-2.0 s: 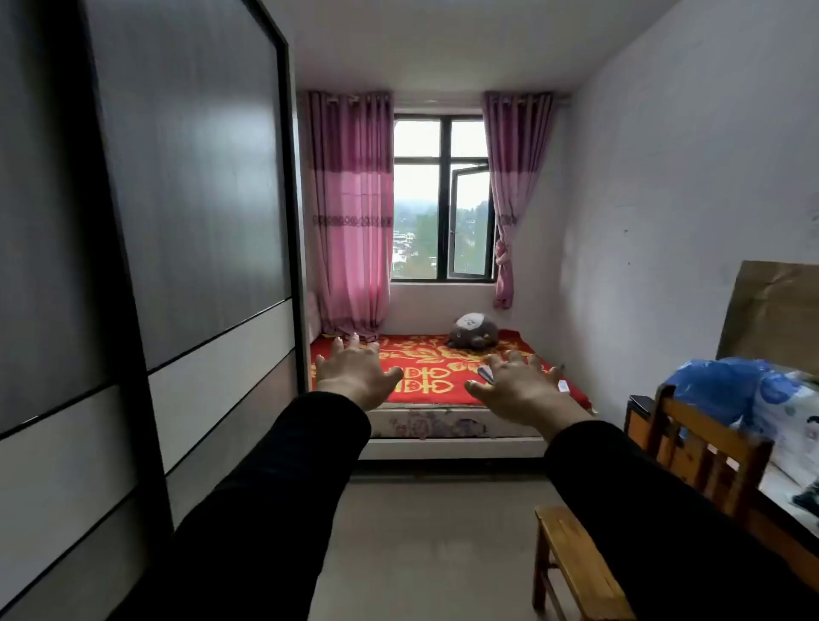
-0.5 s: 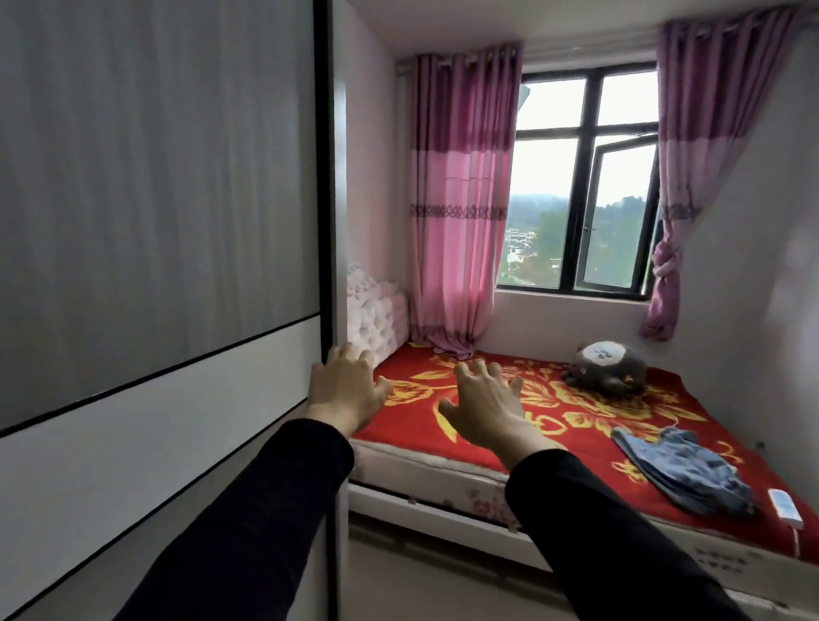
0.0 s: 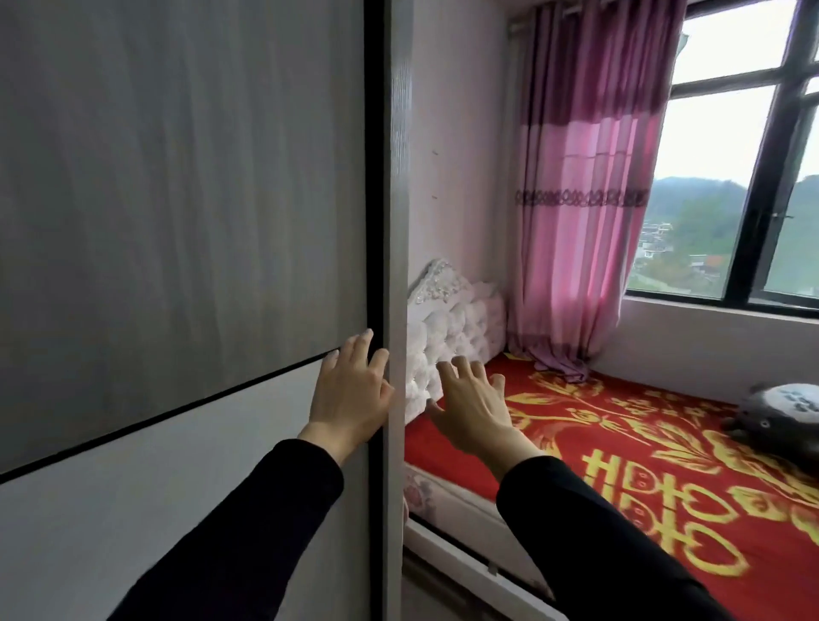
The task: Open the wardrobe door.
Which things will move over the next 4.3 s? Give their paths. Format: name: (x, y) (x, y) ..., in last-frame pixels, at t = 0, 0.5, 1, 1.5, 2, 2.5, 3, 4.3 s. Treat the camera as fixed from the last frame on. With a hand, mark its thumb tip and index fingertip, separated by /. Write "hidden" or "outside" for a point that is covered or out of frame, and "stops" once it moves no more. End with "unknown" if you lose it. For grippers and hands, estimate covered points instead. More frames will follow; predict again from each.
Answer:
gray sliding wardrobe door: (192, 307) (192, 307) (145, 336) (134, 362) outside outside hidden hidden
left hand: (381, 380)/(380, 353) (324, 356)/(313, 322) (289, 374)/(275, 336) (266, 382)/(258, 342) (154, 429)/(130, 380) outside unknown
right hand: (428, 395)/(440, 367) (361, 359)/(355, 312) (331, 373)/(322, 311) (315, 378)/(305, 313) (245, 395)/(232, 327) (48, 438)/(92, 315) outside outside

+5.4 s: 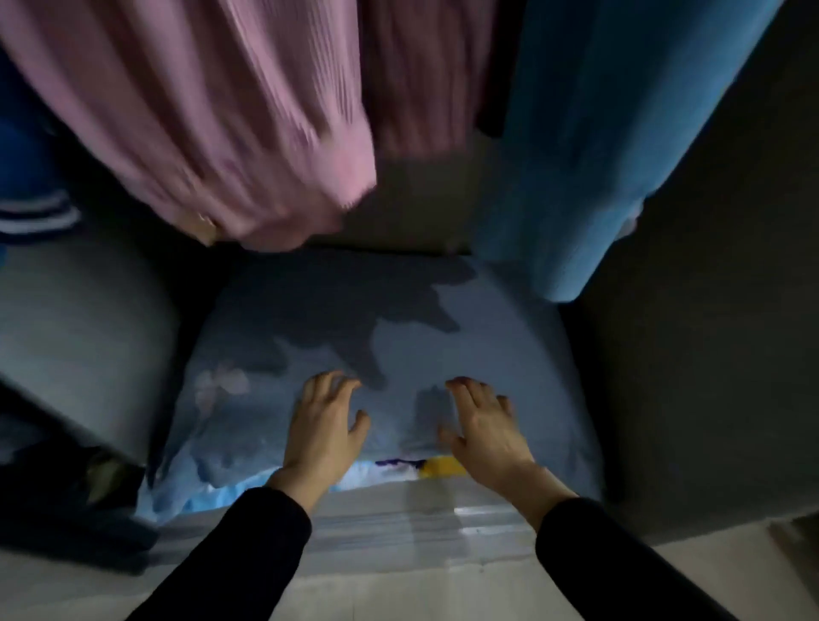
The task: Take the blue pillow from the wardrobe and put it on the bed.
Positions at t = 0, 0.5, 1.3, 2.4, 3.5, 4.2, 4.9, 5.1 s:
blue pillow: (384, 371) (384, 371) (378, 371) hidden hidden outside outside outside
left hand: (362, 417)/(355, 391) (348, 344)/(326, 301) (319, 339)/(326, 339) (136, 242)/(161, 270) unknown
right hand: (438, 422)/(448, 379) (435, 373)/(465, 313) (454, 357)/(452, 350) unknown

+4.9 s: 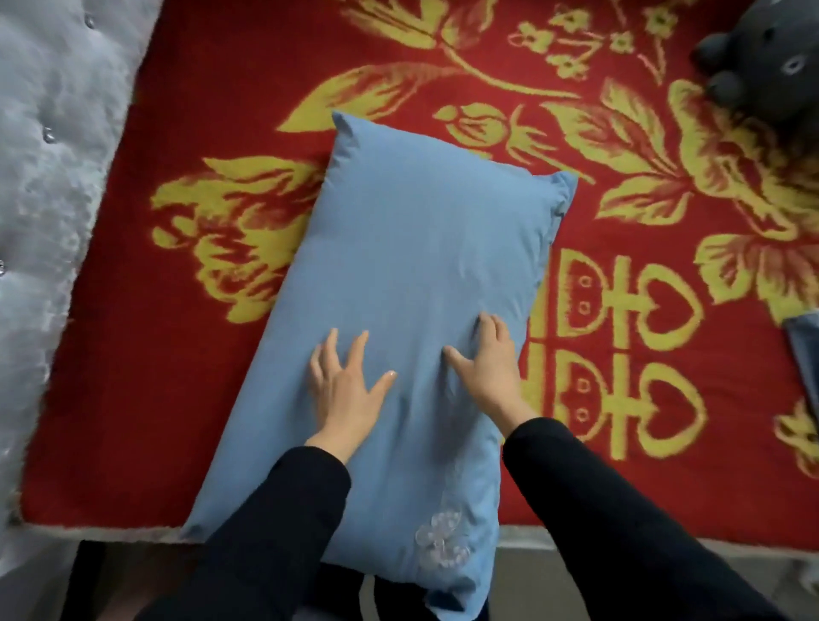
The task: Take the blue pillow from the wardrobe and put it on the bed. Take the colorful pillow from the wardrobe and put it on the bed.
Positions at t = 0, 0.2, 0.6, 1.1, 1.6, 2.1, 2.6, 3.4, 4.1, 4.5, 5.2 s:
blue pillow: (397, 352) (417, 382) (426, 366) (419, 358) (377, 168) (360, 55) stops
left hand: (390, 369)/(361, 331) (375, 366)/(339, 317) (373, 355)/(312, 307) (381, 331)/(337, 254) (293, 88)/(296, 41) (303, 54)/(288, 24) (310, 116)/(303, 91) (279, 376)/(262, 338) outside outside outside
right hand: (447, 348)/(483, 315) (455, 413)/(520, 401) (463, 399)/(538, 392) (468, 361)/(537, 318) (442, 142)/(469, 80) (374, 96)/(391, 66) (372, 146)/(387, 106) (344, 389)/(347, 314) outside outside outside

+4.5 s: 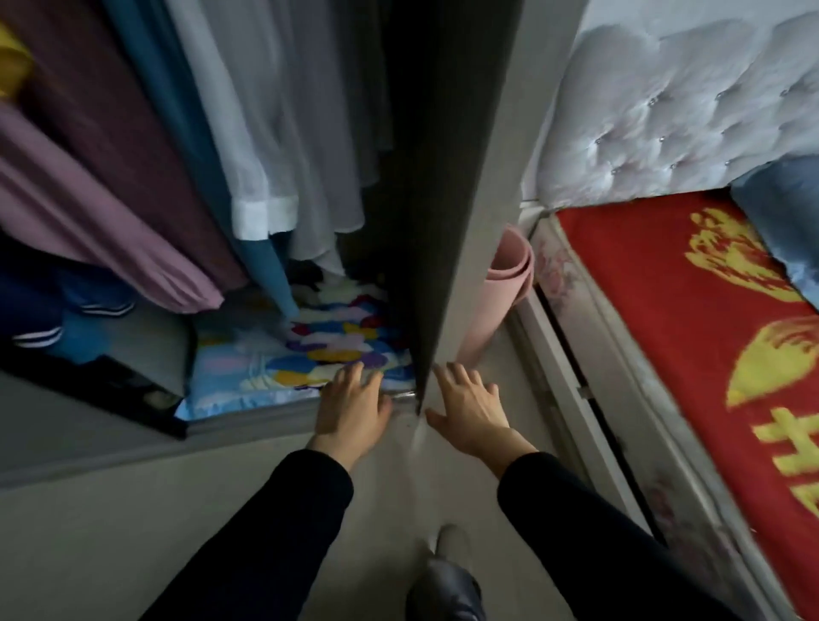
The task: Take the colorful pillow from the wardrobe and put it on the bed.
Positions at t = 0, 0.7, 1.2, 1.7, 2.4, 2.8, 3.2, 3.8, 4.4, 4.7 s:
colorful feather-print pillow: (301, 352) (301, 352) (301, 352) (290, 343) (270, 355) (243, 404) (302, 478) (742, 533) outside (813, 220)
left hand: (388, 392)/(380, 368) (288, 364)/(284, 352) (285, 365)/(274, 346) (281, 361)/(281, 355) (255, 330)/(257, 337) (234, 368)/(230, 378) (293, 433)/(276, 447) (640, 468)/(609, 472) (795, 254)/(764, 262) (776, 210)/(764, 214)
right hand: (426, 410)/(436, 359) (326, 366)/(333, 342) (321, 361)/(326, 337) (321, 356)/(321, 346) (310, 351)/(309, 349) (292, 398)/(295, 399) (363, 468)/(371, 463) (782, 505)/(780, 503) outside outside

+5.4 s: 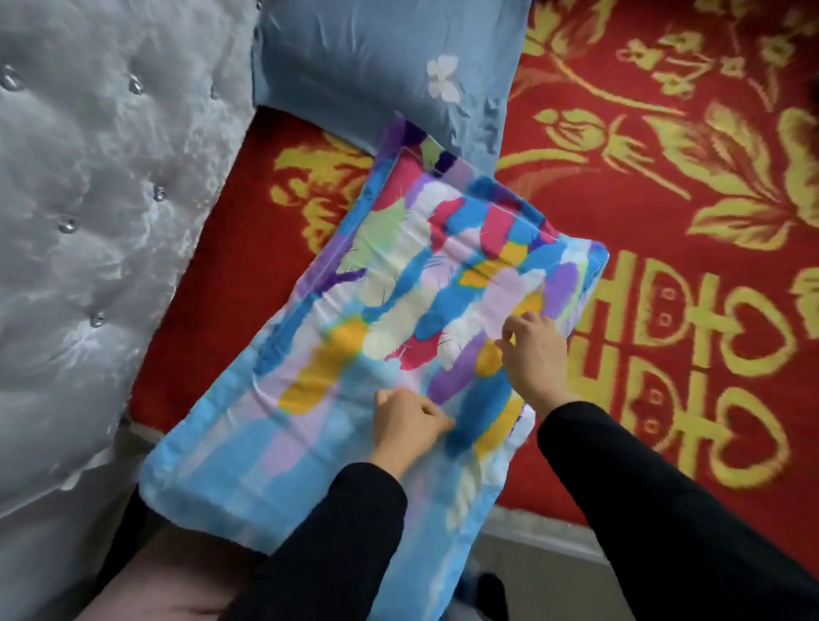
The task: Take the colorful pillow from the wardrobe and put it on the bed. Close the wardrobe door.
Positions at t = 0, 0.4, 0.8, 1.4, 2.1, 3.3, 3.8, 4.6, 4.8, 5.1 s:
colorful feather-print pillow: (377, 365) (398, 364) (396, 364) (339, 359) (299, 286) (337, 503) stops
left hand: (450, 416)/(440, 421) (356, 363)/(319, 313) (338, 363)/(287, 312) (284, 349)/(230, 319) (252, 329)/(233, 301) outside unknown
right hand: (505, 339)/(507, 339) (450, 409)/(500, 382) (442, 416)/(496, 387) (420, 388)/(446, 337) (352, 337)/(368, 299) outside outside unknown

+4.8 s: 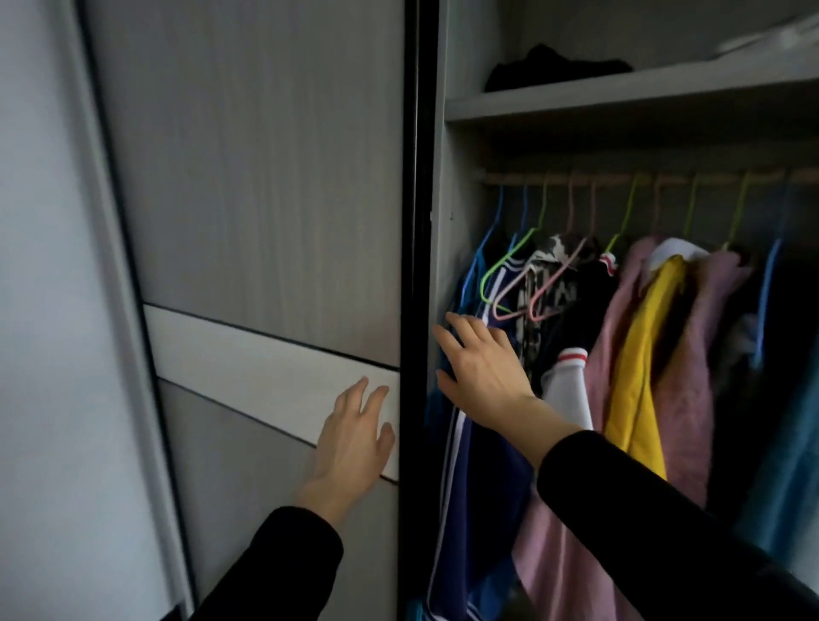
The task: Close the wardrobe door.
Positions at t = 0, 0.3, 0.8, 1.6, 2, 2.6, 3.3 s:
gray sliding wardrobe door: (269, 282) (269, 282) (279, 260) (408, 308) (568, 297) outside outside
left hand: (387, 419)/(381, 380) (392, 394)/(383, 341) (398, 395)/(395, 346) (530, 432)/(532, 373) (631, 435)/(601, 357) (816, 448)/(760, 354) outside
right hand: (441, 365)/(436, 319) (401, 308)/(395, 270) (403, 299)/(404, 287) (578, 322)/(583, 316) (722, 353)/(720, 298) outside outside

